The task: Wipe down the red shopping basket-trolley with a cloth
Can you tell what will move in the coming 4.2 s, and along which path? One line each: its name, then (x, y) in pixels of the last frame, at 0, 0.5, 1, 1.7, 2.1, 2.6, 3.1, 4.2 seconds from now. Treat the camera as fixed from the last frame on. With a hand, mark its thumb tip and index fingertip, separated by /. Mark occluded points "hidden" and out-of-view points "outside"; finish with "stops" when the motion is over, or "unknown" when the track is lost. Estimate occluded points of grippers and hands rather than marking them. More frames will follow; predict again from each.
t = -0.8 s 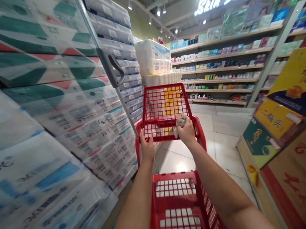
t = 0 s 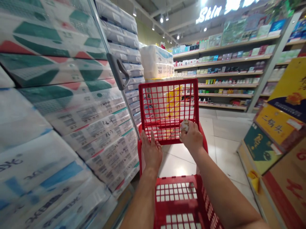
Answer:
crumpled grey-white cloth: (185, 126) (167, 126) (169, 127) (170, 129) (174, 128) (170, 131) (172, 130) (163, 134)
left hand: (157, 142)/(153, 129) (161, 144)/(160, 130) (161, 144)/(161, 131) (163, 145)/(162, 131) (163, 144)/(162, 131) (163, 145)/(162, 131) (163, 145)/(161, 131) (160, 144)/(154, 130)
right hand: (185, 130)/(186, 121) (168, 133)/(164, 124) (172, 133)/(165, 128) (173, 133)/(167, 128) (174, 131)/(170, 128) (171, 133)/(167, 128) (170, 134)/(165, 129) (163, 139)/(159, 135)

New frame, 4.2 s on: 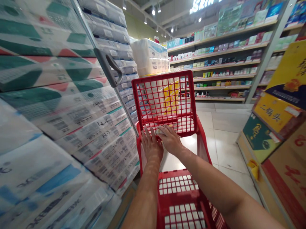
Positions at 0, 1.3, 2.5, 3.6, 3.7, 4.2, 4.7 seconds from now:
crumpled grey-white cloth: (160, 131) (163, 134) (168, 120) (169, 125) (174, 122) (174, 124) (170, 125)
left hand: (158, 141)/(151, 127) (158, 140)/(152, 127) (158, 130)/(156, 119) stops
right hand: (161, 135)/(156, 132) (165, 137)/(158, 135) (169, 130)/(163, 125) (172, 130)/(166, 127) (175, 128)/(171, 124) (176, 130)/(171, 125) (174, 129)/(168, 125)

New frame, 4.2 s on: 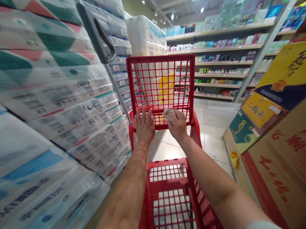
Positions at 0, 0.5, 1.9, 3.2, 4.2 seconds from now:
crumpled grey-white cloth: (168, 113) (164, 114) (164, 115) (167, 114) (163, 117)
right hand: (169, 120)/(165, 115) (167, 118)/(162, 114) (167, 119)/(163, 115) (166, 120)/(163, 115) (162, 123)/(158, 118)

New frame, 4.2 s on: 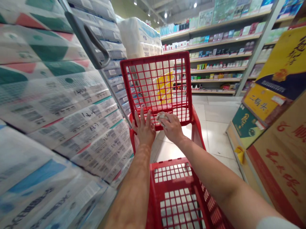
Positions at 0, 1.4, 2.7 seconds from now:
left hand: (152, 124)/(150, 111) (152, 123)/(150, 111) (147, 123)/(141, 110)

